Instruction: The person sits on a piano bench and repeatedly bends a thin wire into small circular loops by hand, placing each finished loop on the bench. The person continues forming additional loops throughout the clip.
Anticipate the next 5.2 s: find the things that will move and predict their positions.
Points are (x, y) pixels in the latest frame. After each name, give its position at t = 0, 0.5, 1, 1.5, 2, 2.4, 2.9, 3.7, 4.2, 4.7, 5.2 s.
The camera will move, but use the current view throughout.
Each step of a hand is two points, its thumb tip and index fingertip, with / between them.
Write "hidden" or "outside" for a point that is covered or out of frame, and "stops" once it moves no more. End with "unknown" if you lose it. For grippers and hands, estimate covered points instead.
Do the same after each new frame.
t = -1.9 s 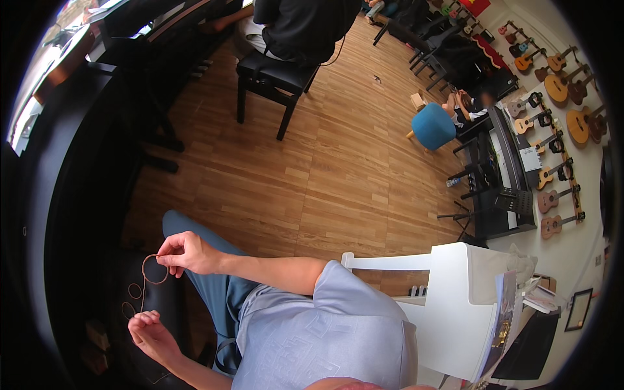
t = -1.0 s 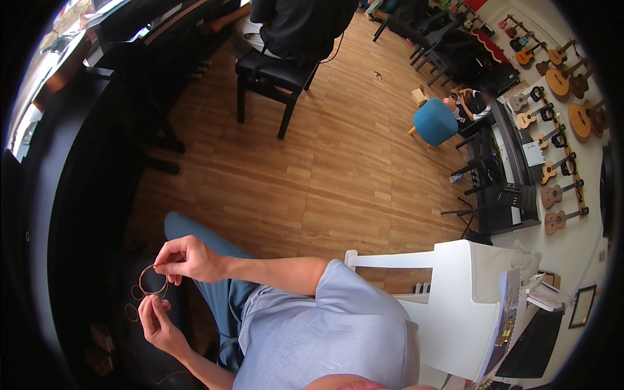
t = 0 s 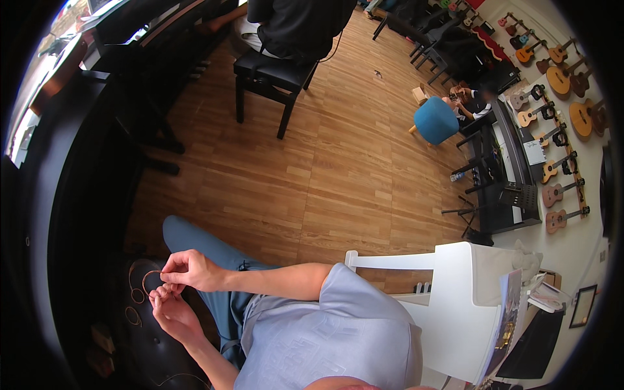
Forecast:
coiled copper-colored wire: (155, 284) (158, 284) (159, 273) (154, 283) (160, 278) (164, 279) (167, 283) (164, 251) (181, 240) (185, 248) (179, 262)
left hand: (159, 296)/(155, 295) (167, 287)/(153, 282) (186, 310)/(177, 296) (163, 293)/(161, 285) (153, 291)/(157, 280) (153, 289)/(159, 280) (154, 291)/(158, 280) (146, 251)/(158, 245) (162, 235)/(177, 237) (171, 242)/(182, 243) (164, 256)/(174, 257)
right hand: (164, 276)/(165, 277) (166, 274)/(166, 273) (162, 262)/(164, 261) (159, 273)/(161, 273) (169, 271)/(169, 267) (171, 273)/(170, 270) (177, 233)/(171, 237) (204, 200)/(198, 200) (189, 239)/(183, 239) (191, 251)/(185, 244) (195, 215)/(190, 216)

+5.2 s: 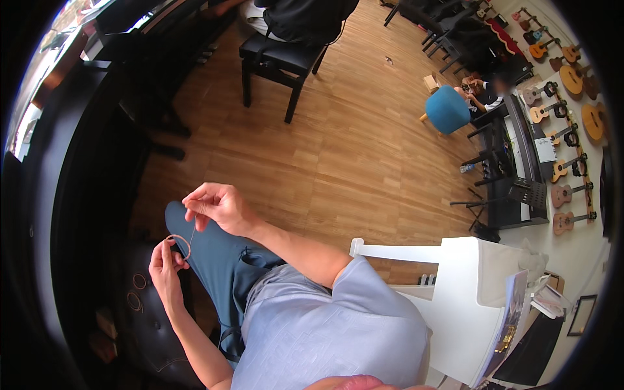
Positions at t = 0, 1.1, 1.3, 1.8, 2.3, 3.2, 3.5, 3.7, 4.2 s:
coiled copper-colored wire: (177, 248) (181, 266) (177, 270) (176, 278) (174, 280) (179, 278) (171, 282) (171, 274) (171, 271)
left hand: (164, 241)/(174, 243) (166, 259)/(173, 256) (162, 261)/(169, 260) (165, 270)/(169, 265) (159, 271)/(166, 267) (169, 282)/(168, 278) (162, 281)/(164, 276) (164, 282)/(169, 272) (171, 280)/(161, 267)
right hand: (192, 200)/(188, 201) (176, 260)/(169, 256) (168, 259)/(161, 256) (159, 259)/(158, 259) (169, 270)/(167, 267) (165, 270)/(173, 275) (161, 272)/(170, 277) (163, 262)/(173, 267) (163, 261)/(171, 265)

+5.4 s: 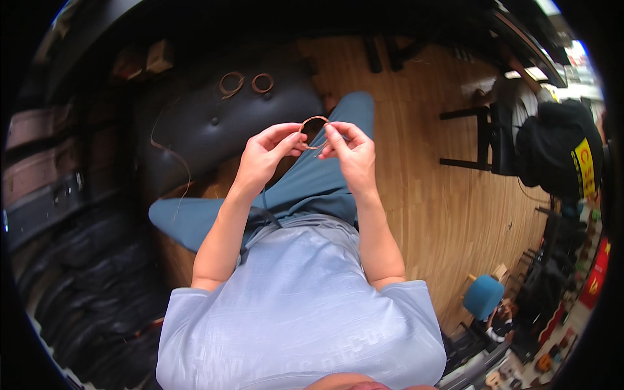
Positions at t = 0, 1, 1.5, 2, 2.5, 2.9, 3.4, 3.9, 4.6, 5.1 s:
coiled copper-colored wire: (315, 133) (289, 137) (294, 131) (289, 127) (259, 124) (201, 97) (198, 98) stops
left hand: (295, 135)/(300, 125) (273, 133)/(281, 131) (276, 134)/(279, 129) (270, 131)/(273, 126) (244, 129)/(247, 124) (191, 103)/(193, 101) (402, 90)/(398, 81) (501, 140)/(498, 135) (149, 175)/(143, 173) (173, 72)/(162, 84)
right hand: (330, 128)/(326, 126) (294, 150)/(286, 144) (298, 132)/(301, 130) (294, 132)/(288, 131) (304, 129)/(298, 133) (304, 135)/(302, 136) (321, 134)/(318, 134) (309, 136)/(308, 135) (277, 140)/(276, 140) (280, 157)/(279, 157)

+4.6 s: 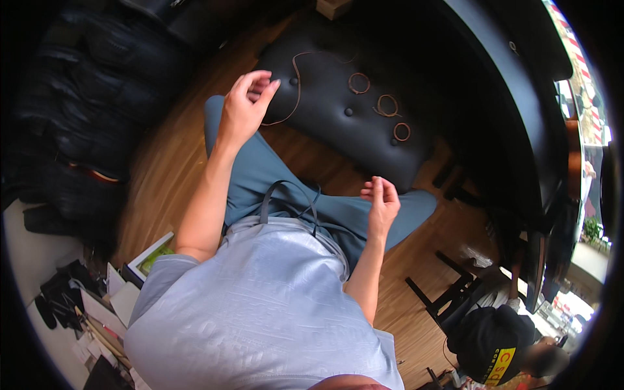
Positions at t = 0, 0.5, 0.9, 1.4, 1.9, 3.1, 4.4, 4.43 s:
long thin copper-colored wire: (296, 70) (296, 70) (262, 47) (284, 52) (346, 168) (354, 229) (341, 214) (341, 214)
left hand: (276, 85)/(269, 75) (360, 39)/(339, 32) (328, 22)/(325, 24) (265, 33)/(282, 37) (332, 152)/(333, 155) (373, 197)/(381, 192) (352, 193)/(357, 185) (349, 194)/(354, 185)
right hand: (379, 180)/(374, 177) (363, 189)/(359, 187) (365, 185)/(363, 182) (378, 174)/(375, 169) (372, 175)/(356, 184) (394, 188)/(407, 170) (363, 190)/(362, 189) (360, 193)/(358, 193)

